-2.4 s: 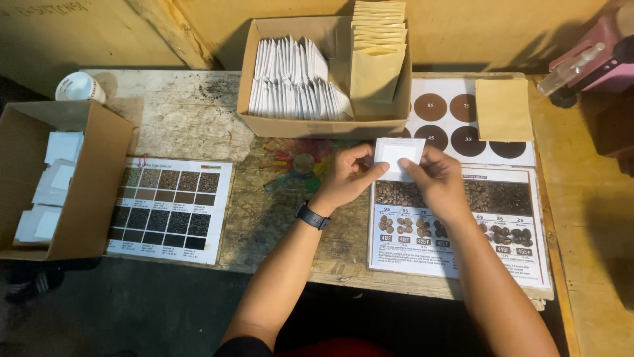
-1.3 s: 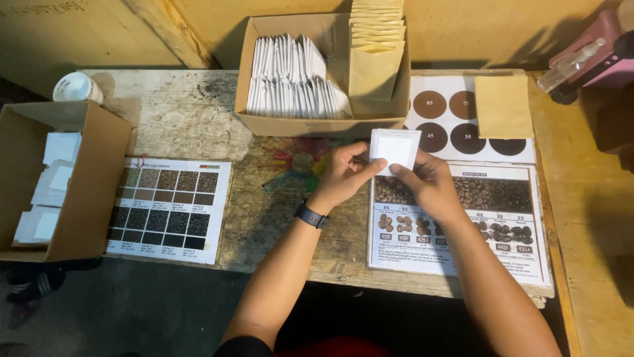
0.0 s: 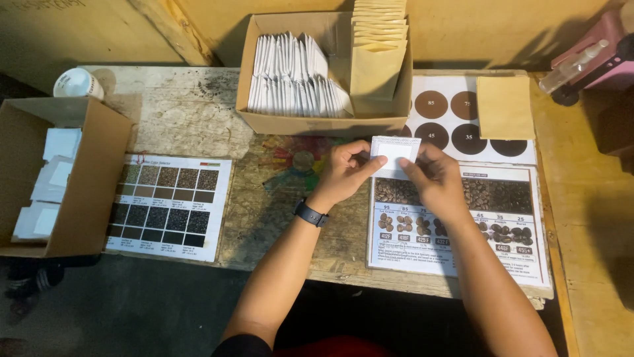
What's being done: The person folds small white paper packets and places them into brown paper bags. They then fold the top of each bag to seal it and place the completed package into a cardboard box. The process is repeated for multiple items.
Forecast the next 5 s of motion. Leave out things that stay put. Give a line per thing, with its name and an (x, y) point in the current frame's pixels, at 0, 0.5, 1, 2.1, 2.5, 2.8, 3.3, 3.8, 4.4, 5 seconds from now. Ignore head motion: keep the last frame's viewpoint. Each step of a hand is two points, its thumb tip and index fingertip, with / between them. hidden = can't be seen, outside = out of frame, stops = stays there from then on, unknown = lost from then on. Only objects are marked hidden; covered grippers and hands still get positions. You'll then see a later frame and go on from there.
small white paper packet: (394, 158) (399, 160) (408, 157) (398, 155) (407, 156) (405, 159) (408, 167) (416, 168) (419, 172) (433, 182)
left hand: (386, 159)/(378, 162) (394, 163)/(385, 169) (390, 163)/(381, 167) (392, 163)/(390, 155) (384, 155)/(383, 148) (387, 156)/(385, 150) (396, 169)/(392, 159) (393, 169)/(393, 161) stops
right hand: (400, 161)/(397, 156) (404, 160)/(402, 157) (417, 148)/(410, 151) (409, 151)/(398, 147) (420, 149)/(410, 146) (414, 152)/(406, 150) (412, 154)/(410, 151) (412, 155)/(413, 159) (414, 155)/(415, 157) (457, 142)/(472, 131)

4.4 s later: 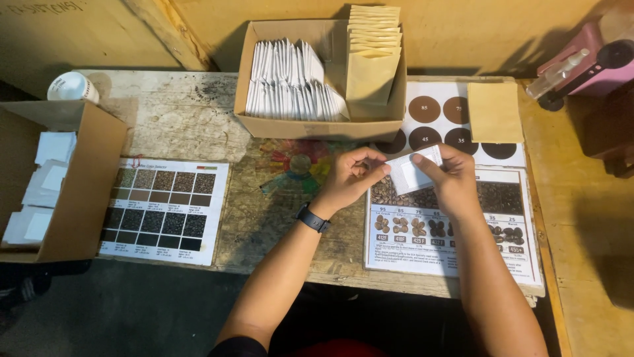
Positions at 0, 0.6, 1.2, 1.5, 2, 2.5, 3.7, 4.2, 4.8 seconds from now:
small white paper packet: (415, 171) (434, 183) stops
brown paper bag: (494, 113) (494, 113) (496, 111) (494, 115) (427, 142) (396, 153) (391, 148) (385, 154) (387, 158)
left hand: (389, 169)/(388, 162) (387, 170)/(388, 167) (391, 169)/(389, 170) (391, 169)/(390, 170) (392, 170)/(390, 148) (385, 153)/(378, 146) (395, 162)/(389, 162) (404, 168)/(402, 168) (380, 159)/(379, 167)
right hand: (408, 157)/(410, 159) (450, 145)/(464, 133) (499, 149)/(492, 126) (494, 140)/(484, 133) (455, 142)/(457, 141) (420, 157)/(424, 142) (409, 153)/(419, 143) (398, 159)/(402, 155) (408, 155)/(409, 150)

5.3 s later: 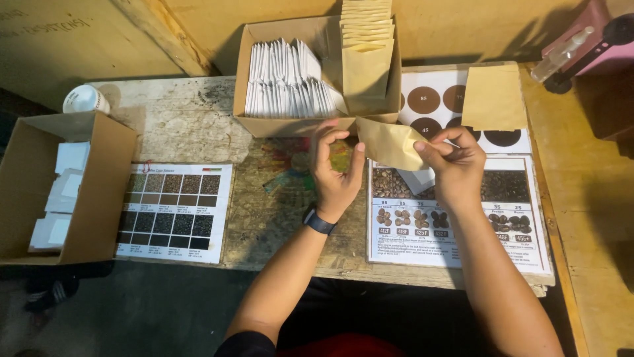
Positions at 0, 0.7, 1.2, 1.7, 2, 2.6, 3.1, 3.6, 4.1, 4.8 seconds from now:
brown paper bag: (391, 144) (386, 147) (384, 149) (385, 151) (382, 151) (357, 159) (342, 155) (335, 158) (334, 160) (318, 150)
left hand: (360, 143)/(347, 136) (358, 145)/(339, 120) (357, 144)/(337, 121) (353, 142)/(342, 130) (350, 139)/(343, 134) (351, 159)/(322, 110) (336, 157)/(291, 110) (333, 158)/(318, 106) (338, 161)/(332, 112) (323, 144)/(301, 107)
right hand: (419, 145)/(431, 142) (422, 144)/(428, 133) (416, 147)/(422, 136) (406, 160)/(407, 154) (387, 174)/(390, 156) (388, 173)/(385, 172) (365, 193)/(366, 178) (350, 211)/(356, 197) (350, 213)/(357, 200) (421, 185)/(444, 170)

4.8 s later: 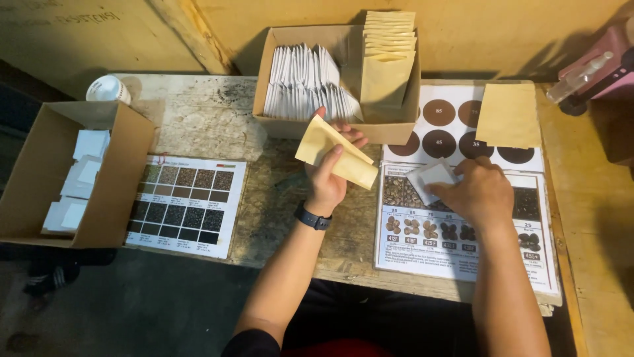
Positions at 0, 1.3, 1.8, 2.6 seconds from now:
small white paper packet: (433, 180) (424, 148) (397, 192) (397, 182)
brown paper bag: (336, 153) (348, 163) (334, 151) (346, 151)
left hand: (341, 147)/(321, 109) (357, 160)/(368, 116) (330, 149)/(329, 106) (363, 154)/(366, 117)
right hand: (434, 195)/(458, 182) (425, 161)/(418, 158) (406, 187)/(395, 190) (402, 180)/(393, 178)

